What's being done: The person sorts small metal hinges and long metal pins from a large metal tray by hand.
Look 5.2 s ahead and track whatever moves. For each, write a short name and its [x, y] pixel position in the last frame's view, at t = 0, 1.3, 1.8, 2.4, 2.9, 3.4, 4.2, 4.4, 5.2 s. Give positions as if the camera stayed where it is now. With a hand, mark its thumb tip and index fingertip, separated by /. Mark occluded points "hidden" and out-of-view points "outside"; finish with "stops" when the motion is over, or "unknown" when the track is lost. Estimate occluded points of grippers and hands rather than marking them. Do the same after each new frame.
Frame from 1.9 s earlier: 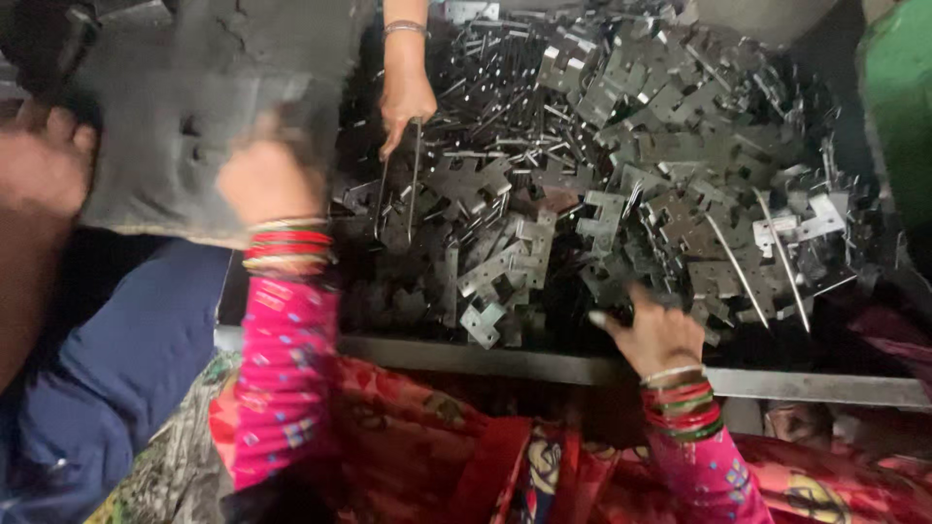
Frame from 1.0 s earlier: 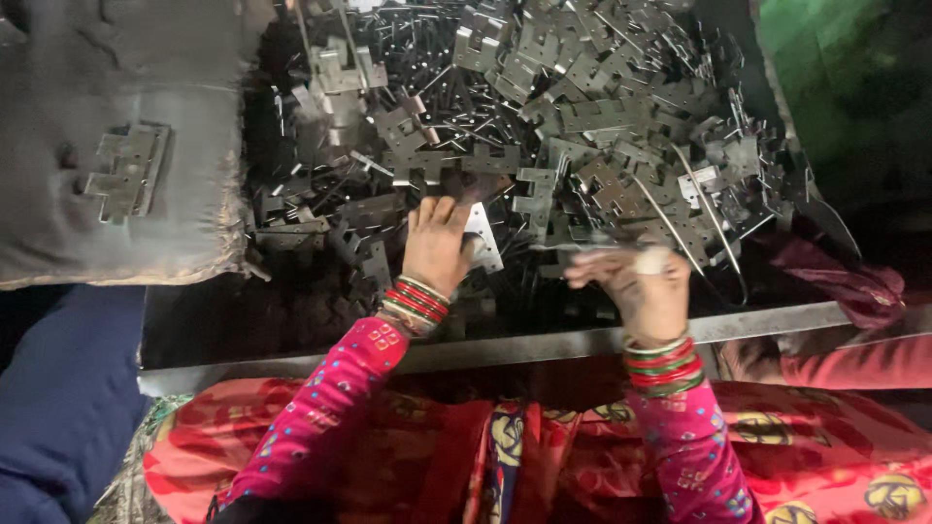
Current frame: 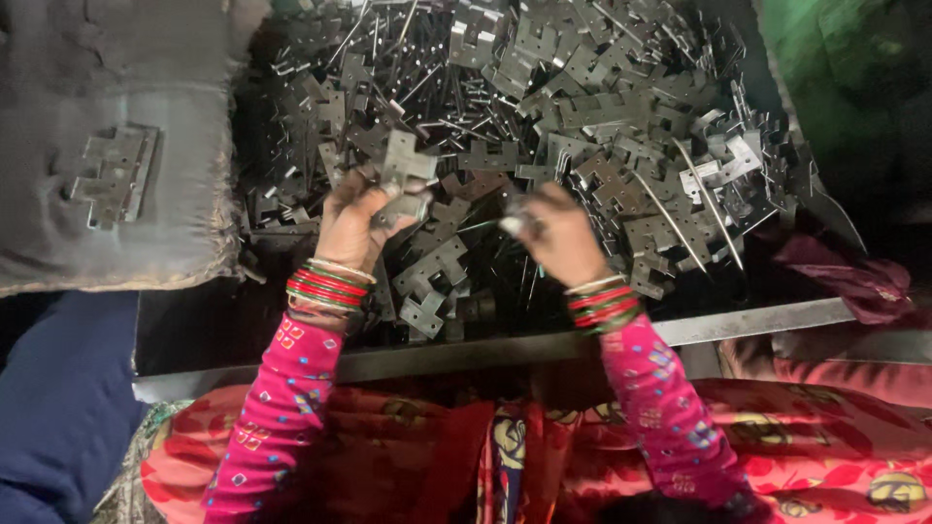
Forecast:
metal hinge leaf: [406, 175] [71, 151] [97, 172] [97, 172] [97, 172] hidden hidden hidden hidden
metal hinge leaf: [524, 215] [103, 151] [127, 173] [127, 173] [127, 173] hidden hidden hidden hidden
metal hinge leaf: hidden hidden [431, 222] [436, 215] [484, 231] [345, 123] [126, 163] [126, 163] hidden
metal hinge leaf: hidden [558, 218] [650, 231] [482, 267] [558, 264] [358, 118] [151, 160] [151, 160] hidden
metal hinge leaf: hidden hidden hidden hidden hidden hidden [415, 222] [427, 214] [415, 183]
metal hinge leaf: hidden hidden hidden hidden hidden [558, 273] [652, 263] [525, 260] [550, 244]
left hand: [387, 186]/[397, 165] [88, 149]/[26, 117] [430, 260]/[430, 248] [417, 215]/[416, 202] [484, 246]/[483, 219] [337, 178]/[332, 145] [447, 240]/[421, 223] [447, 227]/[428, 224] [405, 181]/[419, 179]
right hand: [519, 230]/[520, 212] [538, 215]/[555, 210] [665, 219]/[649, 204] [512, 286]/[487, 258] [562, 250]/[562, 232] [563, 295]/[560, 264] [706, 219]/[670, 214] [524, 275]/[524, 262] [546, 249]/[529, 241]

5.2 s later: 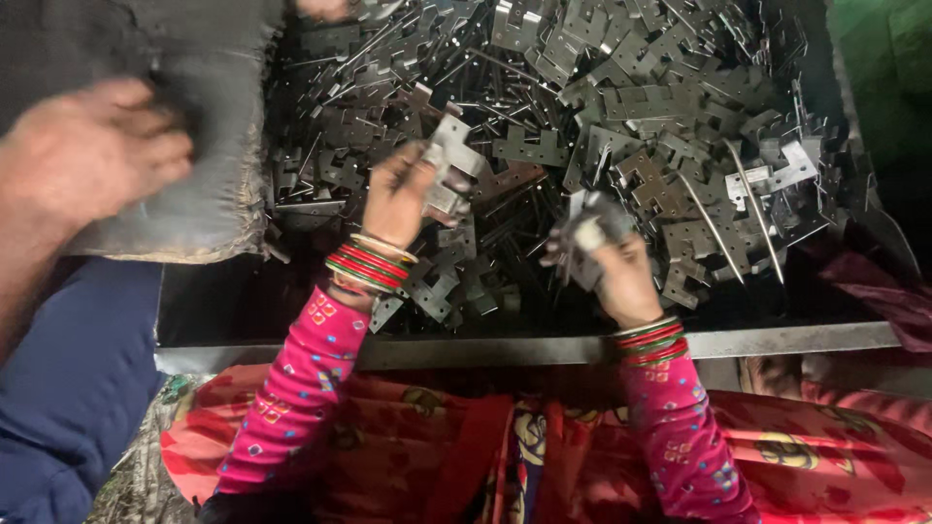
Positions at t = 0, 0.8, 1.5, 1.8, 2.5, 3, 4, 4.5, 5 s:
metal hinge leaf: [451, 164] [163, 101] [158, 142] [158, 142] hidden hidden hidden hidden hidden
metal hinge leaf: [594, 233] [175, 95] [190, 135] [190, 135] [190, 135] hidden hidden hidden hidden
metal hinge leaf: hidden hidden [460, 205] [453, 194] [501, 220] [293, 67] hidden hidden hidden
metal hinge leaf: hidden [602, 252] [625, 258] [499, 246] [563, 253] [304, 62] hidden hidden hidden
metal hinge leaf: hidden hidden hidden hidden hidden hidden [415, 182] [390, 158] [430, 149]
metal hinge leaf: hidden hidden hidden hidden hidden [619, 178] [526, 235] [627, 214] [441, 147]
left hand: [438, 163]/[451, 162] [179, 123]/[152, 98] [491, 231]/[460, 212] [430, 163]/[430, 144] [511, 232]/[507, 191] [274, 122]/[266, 112] [418, 189]/[416, 181] [382, 131]/[402, 137] [394, 213]/[391, 191]
right hand: [578, 240]/[560, 231] [578, 288]/[586, 255] [646, 233]/[627, 215] [512, 264]/[502, 235] [606, 226]/[591, 221] [588, 184]/[621, 158] [520, 248]/[529, 227] [635, 198]/[621, 194] [564, 214]/[579, 199]

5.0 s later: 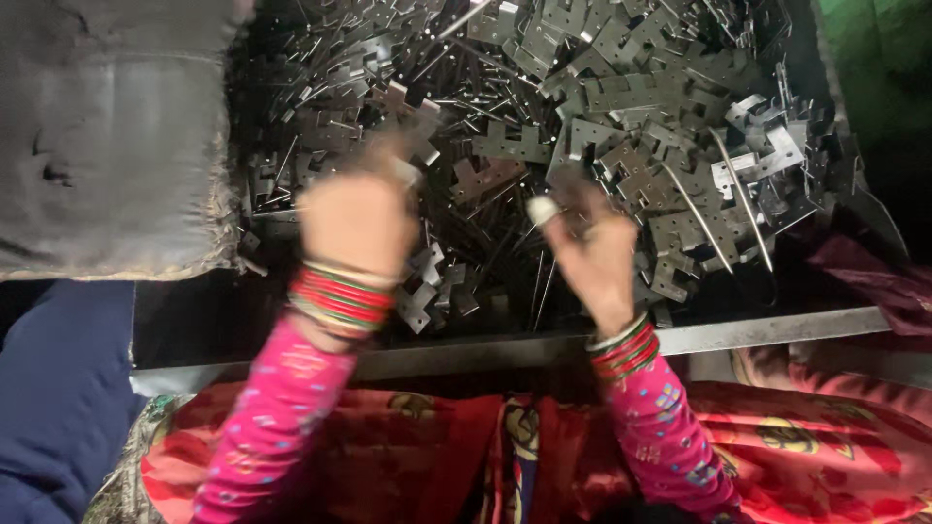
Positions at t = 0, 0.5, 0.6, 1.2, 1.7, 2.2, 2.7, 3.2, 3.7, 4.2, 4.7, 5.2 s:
metal hinge leaf: [405, 146] [107, 138] [107, 138] [107, 138] hidden hidden hidden hidden hidden hidden hidden hidden
metal hinge leaf: [418, 143] [134, 140] [134, 140] [134, 140] hidden hidden hidden hidden hidden hidden hidden hidden
metal hinge leaf: hidden hidden hidden [444, 195] [419, 144] [376, 112] [94, 155] hidden hidden hidden hidden hidden
metal hinge leaf: hidden [622, 168] [626, 155] [557, 233] [616, 212] [388, 107] [122, 151] hidden hidden hidden hidden hidden
metal hinge leaf: hidden hidden hidden hidden hidden hidden hidden [452, 226] [442, 155] [486, 184] [277, 80] [89, 155]
metal hinge leaf: hidden hidden hidden hidden hidden hidden [620, 214] [607, 209] [635, 228] [498, 179] [289, 75] [128, 147]
metal hinge leaf: hidden hidden hidden hidden hidden hidden hidden hidden hidden hidden [589, 182] [633, 214]
left hand: [376, 211]/[371, 188] [271, 141]/[231, 150] [395, 200]/[363, 199] [400, 194]/[406, 163] [403, 168]/[413, 132] [356, 190]/[348, 172] [322, 152]/[273, 154] [445, 224]/[442, 211] [435, 190]/[443, 155] [467, 227]/[475, 183] [258, 151]/[253, 138] [356, 182]/[356, 179]
right hand: [549, 207]/[564, 190] [621, 196]/[632, 175] [646, 185]/[652, 169] [529, 248]/[541, 238] [600, 196]/[585, 189] [546, 224]/[576, 212] [601, 219]/[615, 207] [581, 210]/[602, 209] [644, 199]/[628, 195] [542, 206]/[570, 188] [624, 184]/[630, 179] [698, 186]/[648, 185]

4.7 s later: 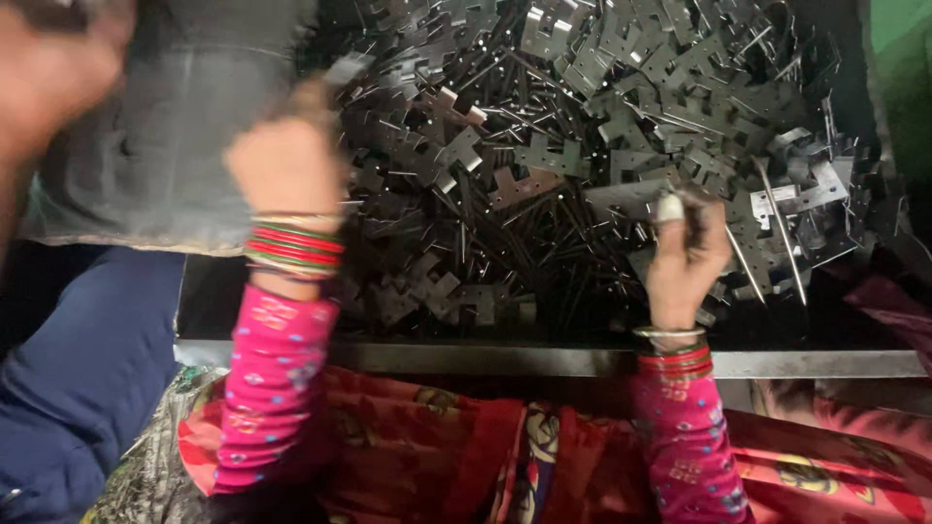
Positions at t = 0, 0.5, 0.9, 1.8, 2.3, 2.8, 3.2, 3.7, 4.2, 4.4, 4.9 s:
metal hinge leaf: [338, 73] [158, 132] hidden hidden hidden hidden hidden hidden hidden hidden hidden
metal hinge leaf: [348, 68] [192, 127] [192, 127] hidden hidden hidden hidden hidden hidden hidden hidden
metal hinge leaf: hidden hidden [500, 300] [537, 215] [518, 198] [187, 106] [173, 136] [173, 136] hidden hidden hidden
metal hinge leaf: [633, 196] [676, 232] [659, 249] [596, 252] [538, 194] [198, 91] [201, 131] [201, 131] hidden hidden hidden
metal hinge leaf: hidden hidden hidden hidden hidden hidden hidden [517, 271] [486, 211] [473, 192] [528, 223]
metal hinge leaf: hidden hidden hidden hidden hidden [697, 222] [776, 263] [586, 235] [678, 254] [648, 268] [543, 224]
left hand: [310, 139]/[306, 127] [401, 177]/[401, 174] [506, 283]/[500, 268] [543, 230]/[539, 204] [506, 228]/[525, 193] [194, 128]/[191, 119] [476, 263]/[478, 254] [524, 307]/[527, 293] [466, 221]/[471, 181] [467, 213]/[465, 172] [505, 251]/[510, 219]
right hand: [668, 201]/[674, 196] [745, 210]/[692, 204] [676, 225]/[665, 225] [622, 224]/[591, 222] [648, 210]/[697, 188] [671, 214]/[688, 214] [832, 244]/[810, 219] [578, 236]/[595, 228] [702, 221]/[688, 216] [654, 233]/[626, 228] [628, 230]/[658, 226]

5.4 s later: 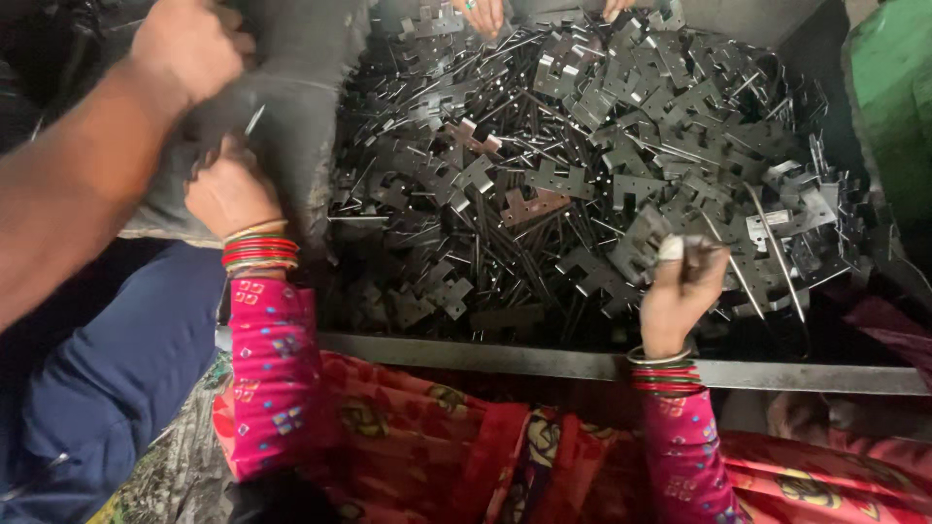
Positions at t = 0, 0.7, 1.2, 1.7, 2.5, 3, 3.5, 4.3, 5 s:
metal hinge leaf: [245, 131] [229, 154] [229, 154] [229, 154] [229, 154] [229, 154] [229, 154] hidden hidden
metal hinge leaf: [255, 122] [268, 151] [268, 151] [268, 151] [268, 151] [268, 151] [268, 151] [268, 151] hidden
metal hinge leaf: hidden [497, 280] [468, 252] [490, 196] [508, 215] [182, 128] [182, 151] hidden hidden
metal hinge leaf: [648, 245] [646, 263] [520, 257] [643, 267] [522, 210] [192, 119] [202, 146] hidden hidden
metal hinge leaf: hidden hidden hidden hidden hidden hidden [445, 252] [412, 196] [534, 252]
metal hinge leaf: hidden hidden hidden hidden hidden [604, 244] [699, 279] [556, 263] [582, 272]
left hand: [262, 150]/[248, 132] [507, 311]/[505, 307] [472, 258]/[459, 241] [435, 169]/[478, 178] [484, 237]/[493, 211] [186, 154]/[174, 124] [467, 301]/[447, 287] [395, 154]/[398, 168] [525, 257]/[525, 227]
right hand: [670, 243]/[682, 244] [649, 247]/[636, 252] [520, 277]/[535, 260] [664, 233]/[651, 229] [588, 286]/[592, 267] [609, 263]/[611, 248] [762, 270]/[694, 258] [563, 271]/[566, 255] [588, 267]/[585, 258]

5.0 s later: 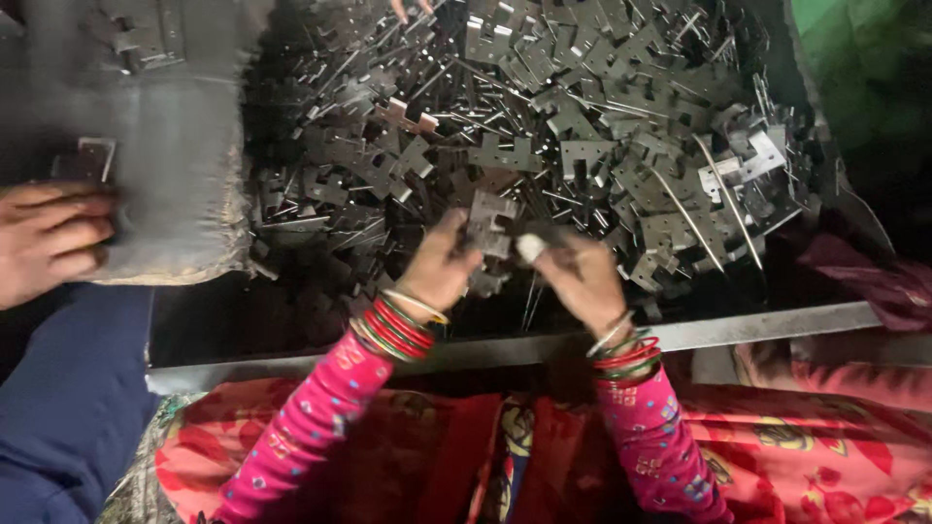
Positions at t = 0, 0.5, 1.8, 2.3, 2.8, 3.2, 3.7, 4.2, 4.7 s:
metal hinge leaf: [489, 233] [213, 102] hidden hidden hidden hidden hidden hidden hidden
metal hinge leaf: [542, 247] [224, 95] hidden hidden hidden hidden hidden hidden hidden
metal hinge leaf: hidden hidden [416, 215] [408, 184] [469, 199] [195, 91] [143, 152] stops
metal hinge leaf: hidden [625, 234] [502, 250] [581, 249] [486, 195] [206, 84] [168, 147] stops
metal hinge leaf: hidden hidden hidden hidden hidden [573, 168] [659, 134] [520, 256] [519, 273]
metal hinge leaf: hidden hidden hidden hidden hidden hidden hidden [360, 191] [405, 180]
left hand: [481, 239]/[476, 208] [208, 136]/[203, 109] [397, 195]/[402, 190] [405, 173]/[416, 171] [458, 223]/[474, 196] [191, 147]/[175, 134] [397, 228]/[361, 190] [381, 233]/[367, 207] [417, 205]/[406, 169]
right hand: [545, 241]/[544, 231] [604, 236]/[625, 227] [517, 270]/[518, 243] [601, 214]/[587, 204] [538, 195]/[557, 175] [556, 163]/[576, 148] [681, 157]/[678, 140] [500, 260]/[516, 247] [513, 285]/[531, 271]

